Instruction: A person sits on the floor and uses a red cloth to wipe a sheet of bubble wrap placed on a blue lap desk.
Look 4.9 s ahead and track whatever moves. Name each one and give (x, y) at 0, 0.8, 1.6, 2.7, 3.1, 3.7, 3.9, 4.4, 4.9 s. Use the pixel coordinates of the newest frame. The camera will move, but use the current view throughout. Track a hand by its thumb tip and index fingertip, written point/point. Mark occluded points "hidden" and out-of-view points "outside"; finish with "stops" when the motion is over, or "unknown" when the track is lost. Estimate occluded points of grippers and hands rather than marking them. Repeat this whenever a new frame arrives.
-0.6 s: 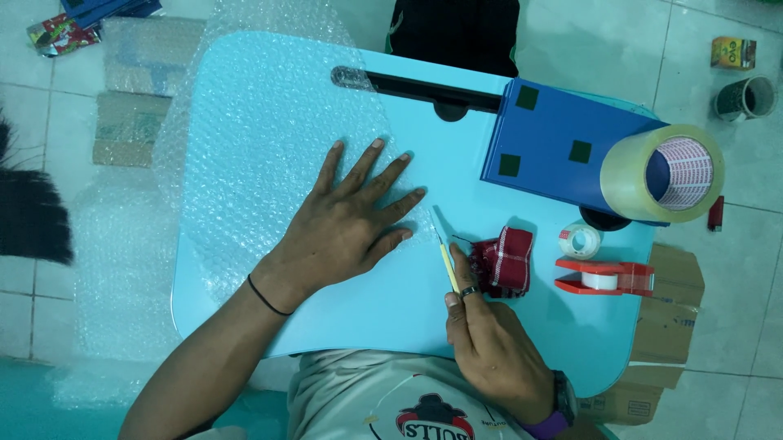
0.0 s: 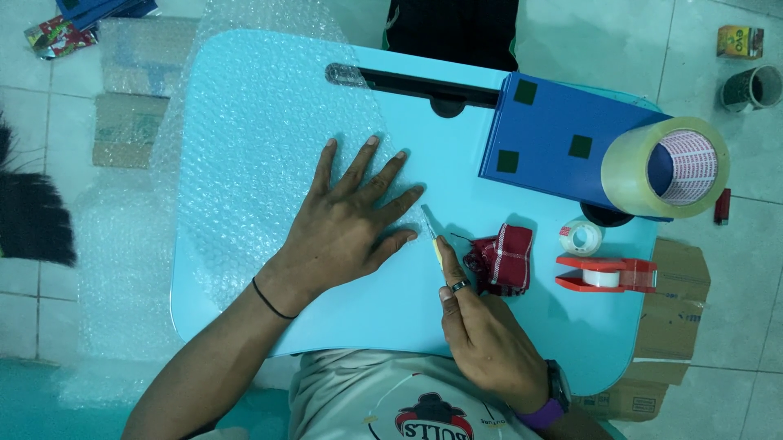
yellow utility knife: (440, 257) (439, 255) (444, 267) (445, 274) (455, 270) (444, 264) (440, 262) (430, 243) (428, 243)
left hand: (417, 235)/(419, 189) (418, 234)/(420, 190) (416, 233)/(420, 186) (411, 237)/(417, 174) (411, 237)/(417, 173) (411, 239)/(418, 173) (411, 240)/(417, 173) (415, 241)/(398, 158) (414, 241)/(400, 158)
right hand: (441, 295)/(439, 236) (438, 295)/(439, 238) (448, 320)/(445, 261) (446, 315)/(444, 261) (452, 308)/(453, 252) (441, 300)/(443, 245) (440, 298)/(439, 244) (427, 282)/(428, 224) (428, 281)/(427, 222)

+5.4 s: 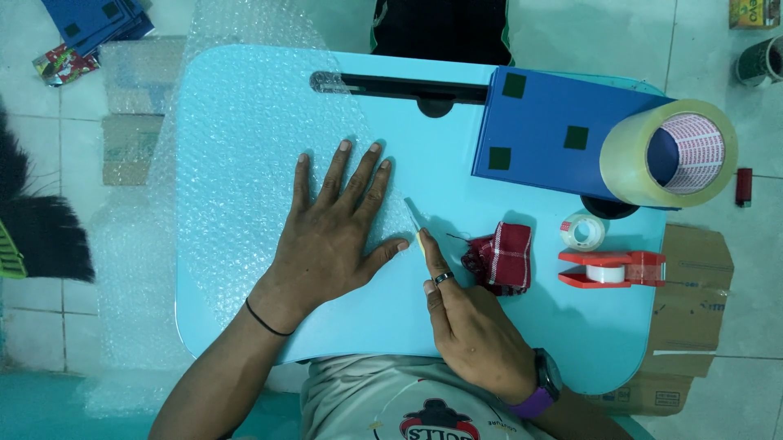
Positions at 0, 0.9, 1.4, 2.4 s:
yellow utility knife: (425, 249) (462, 242) (468, 242) (457, 262)
red checked cloth: (503, 258) (503, 258) (528, 235) (527, 232)
left hand: (410, 245)/(388, 163) (412, 252)/(403, 171) (420, 227)/(421, 218) (421, 241)/(429, 246)
right hand: (426, 290)/(423, 232) (458, 275)/(477, 216) (456, 281)/(481, 229) (451, 295)/(465, 242)

